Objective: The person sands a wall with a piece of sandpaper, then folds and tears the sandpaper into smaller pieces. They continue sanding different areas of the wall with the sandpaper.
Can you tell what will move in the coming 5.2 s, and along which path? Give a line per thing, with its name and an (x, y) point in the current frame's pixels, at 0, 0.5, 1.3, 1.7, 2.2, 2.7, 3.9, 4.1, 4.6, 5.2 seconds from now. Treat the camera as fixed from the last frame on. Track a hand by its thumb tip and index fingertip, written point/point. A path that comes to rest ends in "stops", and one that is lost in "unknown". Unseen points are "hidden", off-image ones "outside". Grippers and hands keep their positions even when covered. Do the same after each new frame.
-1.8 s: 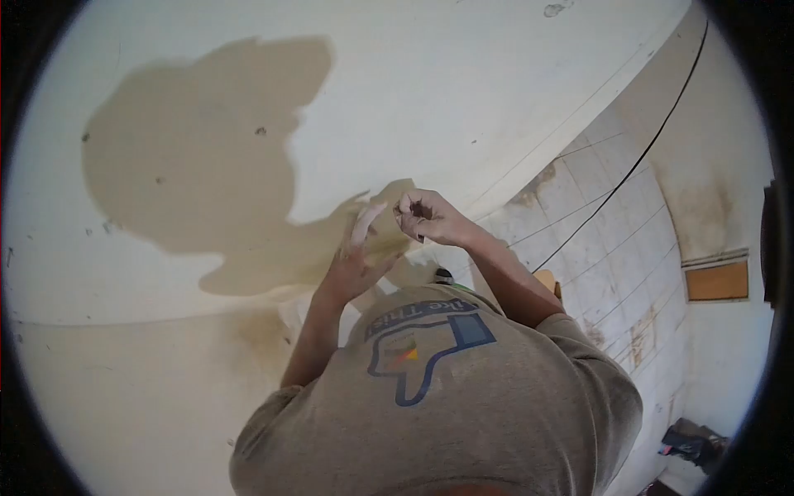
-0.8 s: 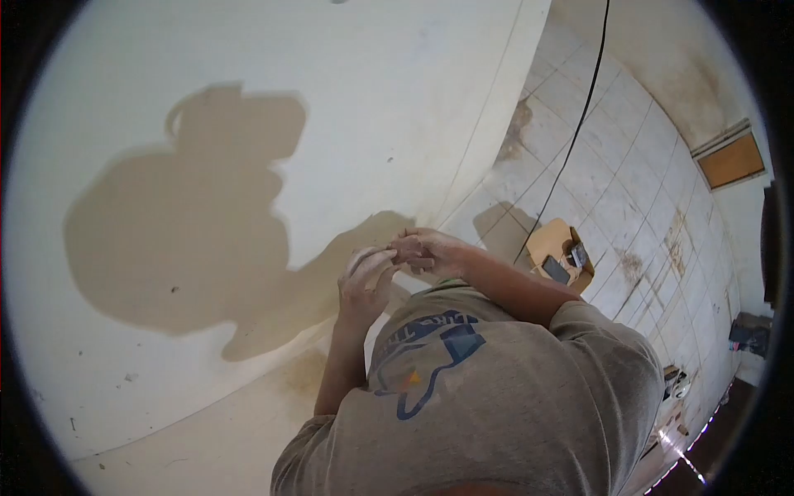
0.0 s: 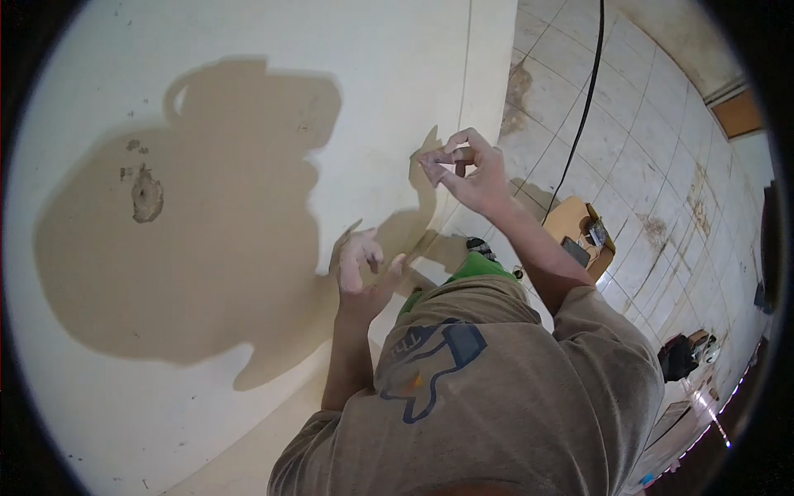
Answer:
reddish-brown sandpaper piece: (437, 161) (383, 208) (414, 172) (365, 231) (394, 175) (421, 141) (280, 184) (244, 192) (183, 384) (108, 348)
left hand: (399, 254)/(381, 239) (363, 311)/(359, 307) (374, 316)/(376, 310) (351, 289)/(349, 284) (364, 298)/(363, 294) (366, 326)/(360, 324) (298, 376)/(305, 373) (290, 383)/(300, 380) (263, 426)/(270, 419) (251, 426)/(262, 421)
right hand: (435, 173)/(445, 157) (391, 208)/(404, 197) (425, 163)/(435, 173) (381, 227)/(385, 235) (401, 177)/(399, 185) (442, 129)/(437, 132) (293, 196)/(299, 198) (270, 199)/(272, 202) (206, 386)/(189, 394) (138, 360)/(138, 365)

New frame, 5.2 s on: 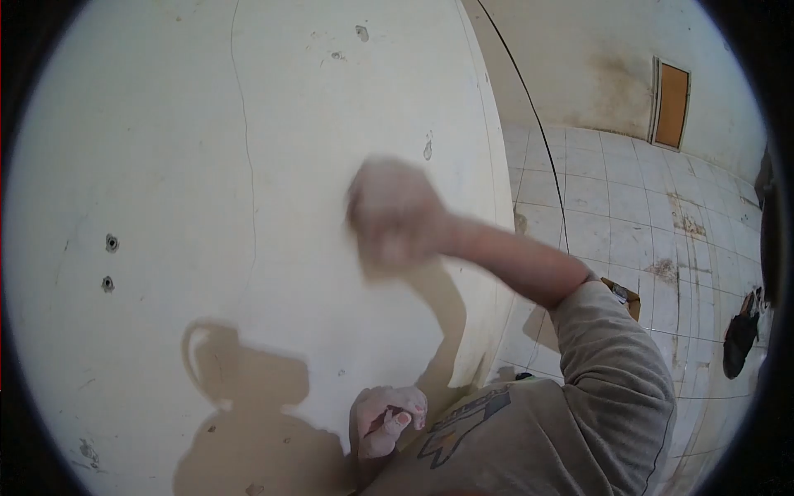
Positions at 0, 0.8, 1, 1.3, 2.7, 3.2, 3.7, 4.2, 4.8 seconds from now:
reddish-brown sandpaper piece: (354, 201) (378, 92) (334, 182) (398, 60) (342, 106) (294, 255) (432, 197) (474, 225) (487, 217)
left hand: (405, 416)/(417, 411) (416, 412)/(425, 409) (417, 410)/(431, 406) (416, 406)/(431, 404) (424, 392)/(436, 390) (437, 372)/(448, 372) (445, 362)/(455, 360) (466, 317)/(472, 315) (473, 314)/(476, 314)
right hand: (369, 227)/(373, 224) (395, 96)/(393, 109) (360, 182)/(361, 188) (395, 81)/(392, 91) (364, 116)/(361, 109) (336, 248)/(326, 238) (441, 197)/(445, 200) (480, 224)/(485, 227) (489, 216)/(496, 221)

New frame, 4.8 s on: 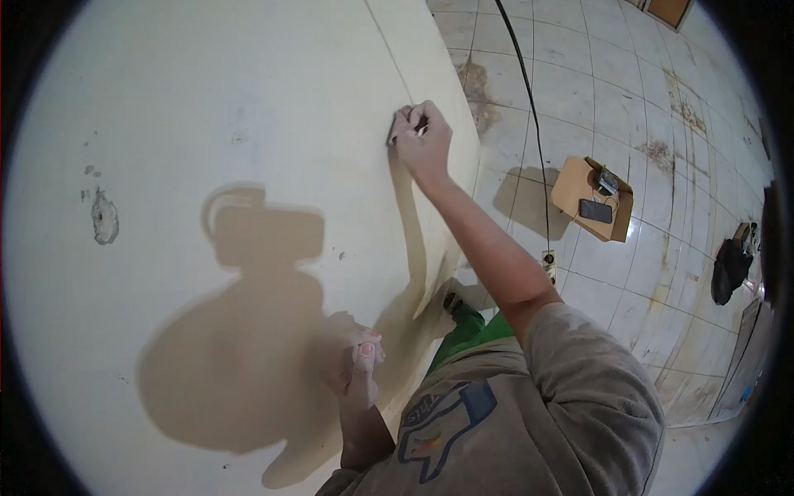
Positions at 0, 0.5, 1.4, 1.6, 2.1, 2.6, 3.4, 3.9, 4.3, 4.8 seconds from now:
reddish-brown sandpaper piece: (393, 129) (391, 166) (390, 249) (388, 272) (394, 236) (413, 153) (412, 111) (438, 46) (425, 95) (425, 77)
left hand: (364, 346)/(370, 340) (360, 329)/(365, 322) (362, 313)/(369, 309) (369, 292)/(372, 286) (377, 234)/(377, 226) (388, 231)/(385, 221) (398, 229)/(399, 224) (395, 224)/(399, 221) (392, 226)/(395, 221) (390, 232)/(392, 226)
right hand: (397, 127)/(409, 134) (398, 155)/(406, 158) (391, 240)/(394, 240) (394, 278)/(397, 276) (395, 230)/(402, 226) (417, 151)/(423, 153) (422, 102)/(423, 101) (441, 42)/(444, 41) (433, 80)/(434, 80) (432, 64)/(435, 64)

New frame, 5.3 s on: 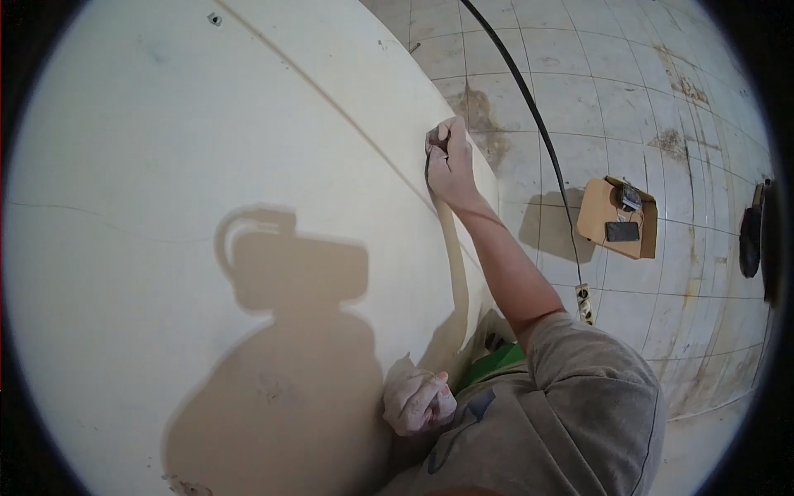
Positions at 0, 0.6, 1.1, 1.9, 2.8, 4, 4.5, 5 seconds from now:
reddish-brown sandpaper piece: (431, 151) (452, 123) (431, 80) (421, 122) (493, 449) (433, 439) (467, 420) (491, 404)
left hand: (436, 386)/(436, 380) (440, 387)/(437, 379) (438, 385)/(435, 374) (426, 420)/(425, 414) (454, 484)/(449, 484) (426, 451)/(427, 444) (440, 424)/(437, 428) (474, 403)/(465, 367)
right hand: (437, 133)/(435, 127) (452, 111)/(451, 104) (435, 77)/(437, 70) (424, 135)/(424, 128) (501, 455)/(454, 429) (507, 422)/(478, 388) (502, 421)/(485, 429) (528, 387)/(529, 383)

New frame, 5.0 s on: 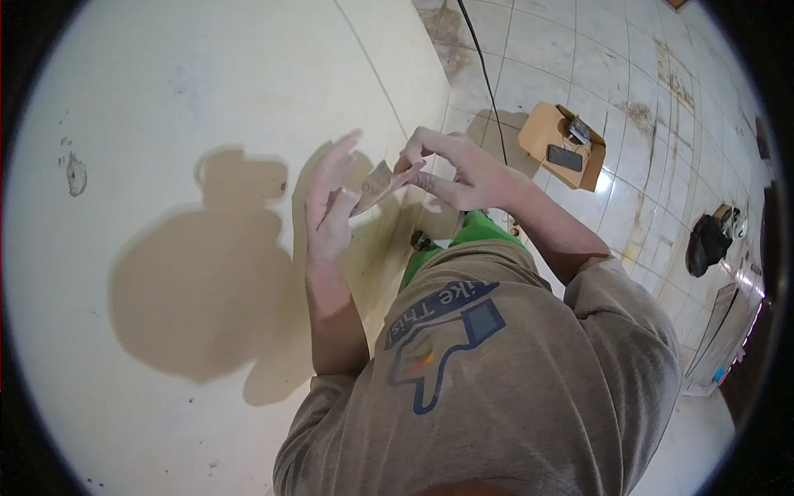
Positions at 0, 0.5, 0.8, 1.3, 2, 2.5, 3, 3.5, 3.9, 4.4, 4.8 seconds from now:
reddish-brown sandpaper piece: (376, 188) (382, 176) (399, 191) (383, 166) (374, 226) (364, 141) (291, 227) (275, 163) (313, 40) (272, 251) (297, 272)
left hand: (356, 178)/(353, 144) (362, 177)/(354, 151) (373, 170)/(363, 133) (356, 154)/(358, 132) (336, 211)/(346, 189) (357, 226)/(350, 210) (345, 253)/(349, 248) (352, 286)/(356, 282) (343, 311)/(347, 304) (350, 346)/(339, 330) (332, 365)/(329, 356)
right hand: (418, 180)/(418, 171) (425, 177)/(417, 148) (435, 212)/(373, 182) (391, 153)/(416, 162) (383, 216)/(373, 205) (383, 144)/(381, 144) (304, 233)/(313, 233) (296, 178)/(293, 181) (315, 100)/(300, 97) (290, 261)/(297, 277) (304, 281)/(300, 289)

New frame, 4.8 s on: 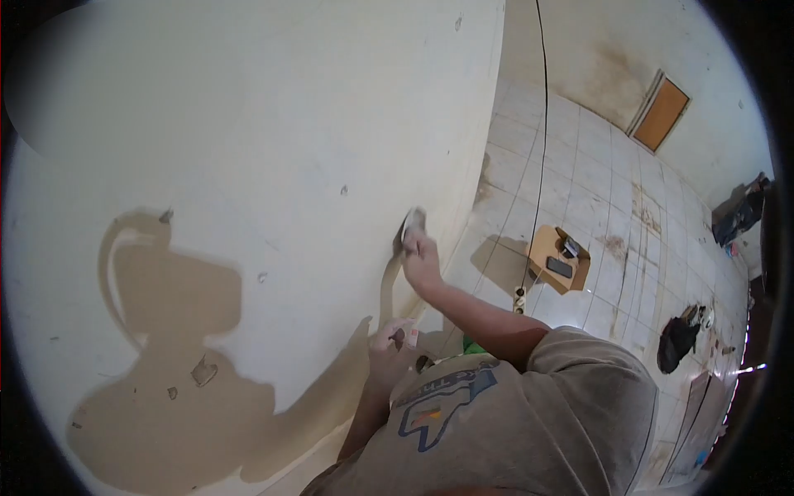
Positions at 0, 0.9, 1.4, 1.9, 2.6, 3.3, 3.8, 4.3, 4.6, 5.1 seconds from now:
reddish-brown sandpaper piece: (413, 227) (436, 303) (453, 304) (461, 256) (460, 192) (460, 195) (430, 252) (412, 283) (461, 192) (415, 272)
left hand: (414, 329)/(411, 320) (405, 352)/(404, 343) (438, 310)/(441, 293) (428, 331)/(427, 320) (426, 334)/(433, 335) (417, 331)/(432, 327) (417, 313)/(417, 308) (424, 308)/(416, 294) (429, 320)/(427, 309) (439, 295)/(436, 292)
right hand: (409, 242)/(407, 245) (445, 316)/(429, 310) (457, 303)/(440, 291) (460, 266)/(459, 257) (457, 202)/(456, 197) (462, 198)/(455, 199) (427, 253)/(439, 242) (407, 285)/(422, 269) (469, 194)/(457, 194) (410, 276)/(424, 258)

